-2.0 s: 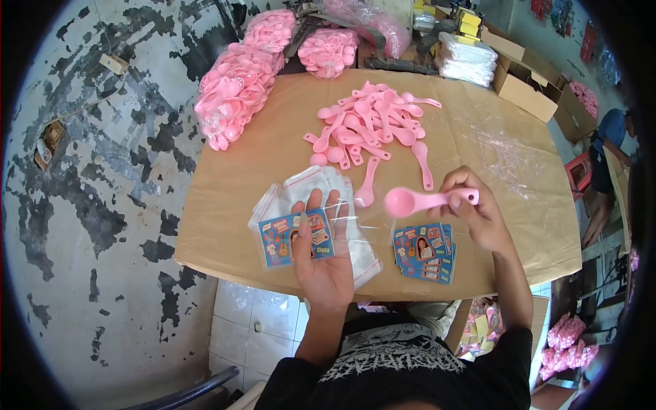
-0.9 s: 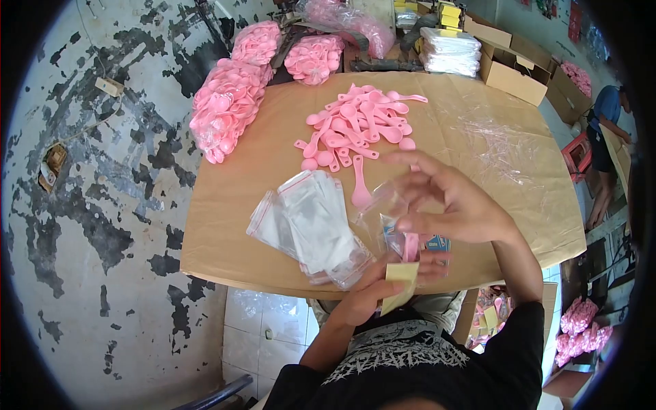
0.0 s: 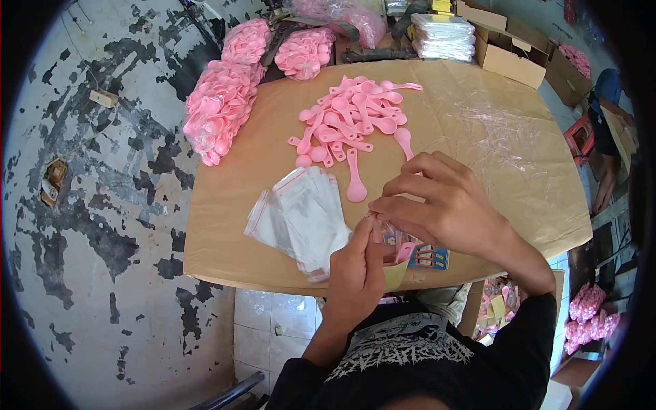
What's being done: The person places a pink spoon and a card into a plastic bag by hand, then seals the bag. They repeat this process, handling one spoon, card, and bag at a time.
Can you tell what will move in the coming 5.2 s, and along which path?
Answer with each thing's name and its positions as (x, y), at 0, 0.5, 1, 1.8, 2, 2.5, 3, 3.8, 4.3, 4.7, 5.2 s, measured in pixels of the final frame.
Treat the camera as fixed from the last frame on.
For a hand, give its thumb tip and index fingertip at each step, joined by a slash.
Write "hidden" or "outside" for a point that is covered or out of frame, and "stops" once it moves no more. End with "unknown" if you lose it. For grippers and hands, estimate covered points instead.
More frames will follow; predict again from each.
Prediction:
pink plastic spoon: (404, 254) (417, 265) (406, 257) (384, 248) (382, 248) (389, 255) (364, 258) (395, 222) (415, 220) (414, 221) (420, 221)
blue picture card with yellow back: (395, 275) (407, 280) (399, 273) (373, 270) (372, 270) (377, 273) (352, 281) (386, 251) (411, 249) (407, 251) (417, 250)
clear plastic bag: (395, 252) (413, 256) (405, 251) (376, 240) (374, 240) (380, 244) (354, 255) (386, 220) (408, 241) (406, 244) (416, 241)
left hand: (378, 238)/(377, 212) (392, 250)/(400, 218) (388, 243)/(392, 209) (348, 225)/(359, 203) (346, 228)/(357, 203) (354, 230)/(369, 209) (314, 234)/(334, 211) (361, 209)/(377, 191) (389, 221)/(398, 204) (378, 231)/(397, 221) (406, 246)/(393, 234)
right hand: (398, 221)/(392, 206) (465, 182)/(457, 177) (400, 218)/(396, 208) (437, 173)/(427, 150) (412, 214)/(403, 205) (415, 222)/(413, 217) (489, 123)/(488, 107) (401, 220)/(391, 210) (429, 210)/(414, 208) (437, 221)/(424, 223) (433, 209)/(427, 199)

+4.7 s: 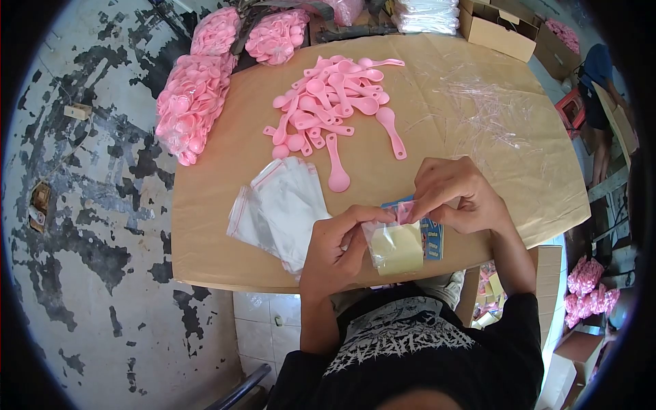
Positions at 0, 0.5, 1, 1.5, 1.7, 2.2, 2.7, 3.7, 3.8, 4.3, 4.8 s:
blue picture card with yellow back: (397, 248) (408, 246) (526, 261) hidden hidden hidden hidden hidden hidden hidden hidden
blue picture card with yellow back: (401, 224) (401, 224) (401, 224) (401, 224) (401, 224) (401, 224) (401, 224) (401, 224) (401, 224) (401, 224) (394, 180)
clear plastic bag: (395, 240) (406, 237) (527, 257) hidden hidden hidden hidden hidden hidden hidden hidden
clear plastic bag: hidden hidden hidden (323, 239) (320, 234) (323, 236) (220, 288) (230, 269) (230, 269) (287, 238) (314, 213)
large cardboard box of packed spoons: (497, 293) (497, 293) (497, 293) (497, 293) (497, 293) (497, 293) (508, 304) (505, 309) (504, 308) (486, 300) (486, 300)
left hand: (363, 227)/(384, 215) (395, 241)/(380, 229) (260, 267)/(254, 255) (306, 258)/(298, 240) (306, 258)/(299, 238) (326, 275)/(316, 239) (207, 289)/(206, 264) (220, 270)/(218, 252) (219, 269)/(214, 252) (295, 247)/(297, 221) (312, 210)/(314, 192)
right hand: (429, 213)/(414, 217) (423, 200)/(416, 190) (532, 254)/(527, 238) (340, 223)/(347, 208) (324, 220)/(334, 216) (348, 232)/(332, 225) (551, 268)/(552, 263) (457, 297)/(456, 295) (458, 297)/(458, 293) (461, 241)/(458, 223) (406, 183)/(402, 173)

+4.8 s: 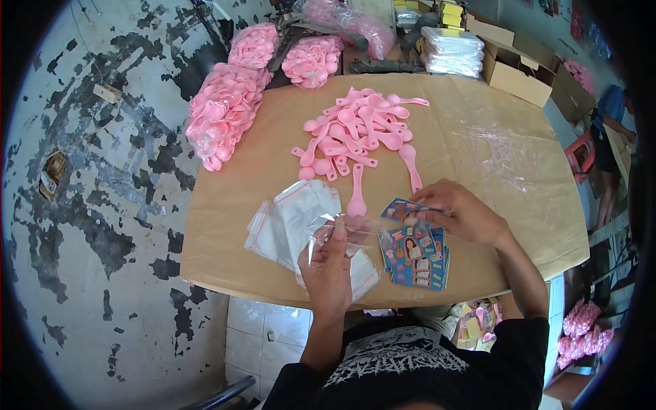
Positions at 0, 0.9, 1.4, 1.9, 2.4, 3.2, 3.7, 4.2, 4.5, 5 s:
pink plastic spoon: (412, 167) (412, 167) (412, 167) (411, 165) (411, 228) (394, 247) (405, 265) (402, 273) (396, 266) (403, 243)
blue picture card with yellow back: (410, 213) (399, 241) (383, 252) (305, 260) (311, 258) (398, 274) (399, 288) (394, 289) (391, 289) (393, 269)
clear plastic bag: (338, 234) (355, 228) (369, 255) (315, 254) (323, 254) (386, 251) (397, 269) (400, 269) (391, 264) (398, 247)
left hand: (338, 230)/(341, 214) (368, 233)/(376, 213) (330, 250)/(340, 208) (327, 259)/(294, 232) (334, 259)/(298, 229) (414, 271)/(418, 243) (382, 249)/(391, 227) (393, 257)/(396, 242) (363, 238)/(380, 219) (377, 223)/(385, 197)
right hand: (422, 216)/(419, 207) (404, 242)/(393, 239) (387, 250)/(399, 251) (417, 177)/(419, 164) (430, 225)/(419, 218) (402, 222)/(389, 183) (406, 238)/(399, 221) (409, 242)/(414, 233) (493, 194)/(495, 188) (415, 255)/(404, 236)

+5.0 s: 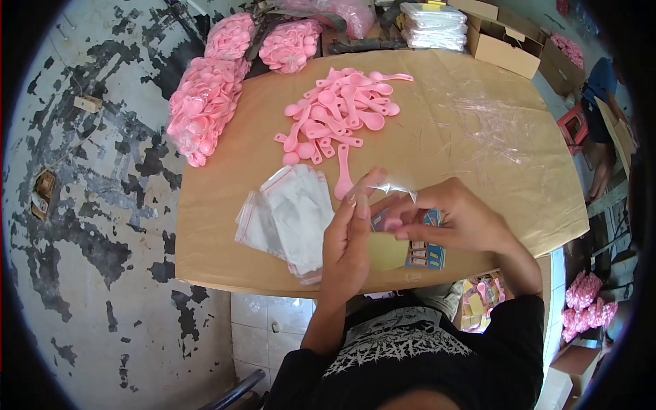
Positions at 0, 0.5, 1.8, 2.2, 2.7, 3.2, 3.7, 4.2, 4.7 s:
pink plastic spoon: (394, 222) (413, 201) hidden hidden hidden hidden hidden hidden hidden
blue picture card with yellow back: (386, 251) (412, 232) (450, 252) hidden hidden hidden hidden hidden hidden
blue picture card with yellow back: (400, 233) (400, 233) (400, 233) (400, 233) (400, 233) (401, 219) (402, 207) (392, 196) (367, 222)
clear plastic bag: (388, 228) (408, 225) (451, 247) hidden hidden hidden hidden hidden hidden
clear plastic bag: hidden hidden hidden (334, 236) (322, 234) (343, 266) (313, 222) (320, 219) (362, 220)
left hand: (363, 203)/(371, 175) (390, 216)/(401, 200) (380, 246)/(371, 219) (314, 261)/(307, 240) (315, 264)/(317, 249) (335, 276)/(335, 234) (305, 207)/(304, 186) (337, 206)/(324, 190) (396, 225)/(380, 194)
right hand: (407, 235)/(394, 215) (421, 206)/(411, 195) (474, 232)/(466, 223) (469, 238)/(464, 226) (331, 227)/(334, 223) (355, 256)/(345, 248) (415, 219)/(413, 205) (403, 204)/(395, 201) (397, 233)/(385, 228)

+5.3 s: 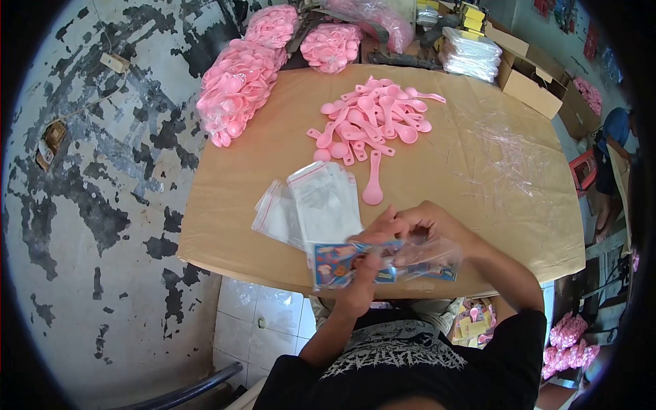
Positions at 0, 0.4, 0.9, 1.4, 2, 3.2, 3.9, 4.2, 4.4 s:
pink plastic spoon: (374, 178) (375, 179) (403, 217) (485, 183) (424, 216) (423, 240) (424, 220) (426, 215) (421, 221)
blue picture card with yellow back: (354, 263) (283, 255) (301, 249) (387, 184) (422, 242) (412, 271) (414, 250) (418, 250) (413, 252)
clear plastic bag: (379, 261) (303, 247) (319, 243) (420, 182) (411, 217) (419, 244) (409, 216) stops
left hand: (367, 258)/(370, 224) (301, 250)/(288, 217) (323, 246)/(306, 211) (361, 251)/(326, 198) (443, 242)/(433, 212) (404, 233)/(411, 204) (385, 202)/(400, 182) (395, 199)/(405, 178) (389, 200)/(401, 182)
right hand: (393, 252)/(388, 246) (392, 168)/(379, 161) (426, 214)/(417, 208) (486, 200)/(487, 192) (459, 172)/(461, 148) (436, 190)/(439, 185) (472, 174)/(463, 159) (452, 221)/(441, 207) (476, 173)/(467, 154)

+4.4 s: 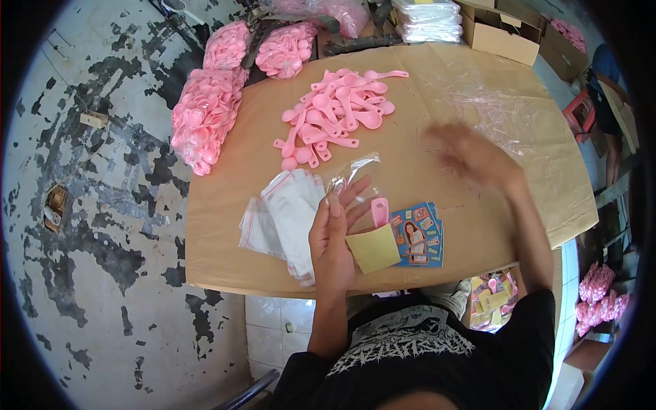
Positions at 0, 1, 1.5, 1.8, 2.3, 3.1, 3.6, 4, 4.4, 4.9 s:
pink plastic spoon: (380, 214) (395, 198) (385, 208) (392, 212) (408, 205) (407, 208) (414, 196) hidden hidden hidden
blue picture card with yellow back: (373, 249) (393, 241) (380, 244) (386, 245) (408, 235) (406, 252) (423, 236) (499, 283) (503, 292) hidden
clear plastic bag: (365, 212) (386, 212) (375, 210) (382, 210) (405, 226) (404, 241) (420, 221) (495, 276) (505, 289) hidden
left hand: (333, 203)/(349, 180) (362, 199)/(375, 183) (346, 200)/(359, 181) (355, 199)/(369, 184) (376, 210)/(384, 196) (362, 223)/(380, 220) (410, 232)/(391, 205) (240, 285)/(232, 271) (273, 284)/(268, 274) (318, 274)/(312, 255)
right hand: (443, 147)/(427, 129) (398, 200)/(389, 185) (396, 199)/(387, 192) (402, 203)/(396, 201) (418, 201)/(404, 197) (445, 209)/(431, 218) (423, 204)/(411, 178) (495, 269)/(489, 255) (529, 268)/(525, 263) (335, 241)/(340, 224)

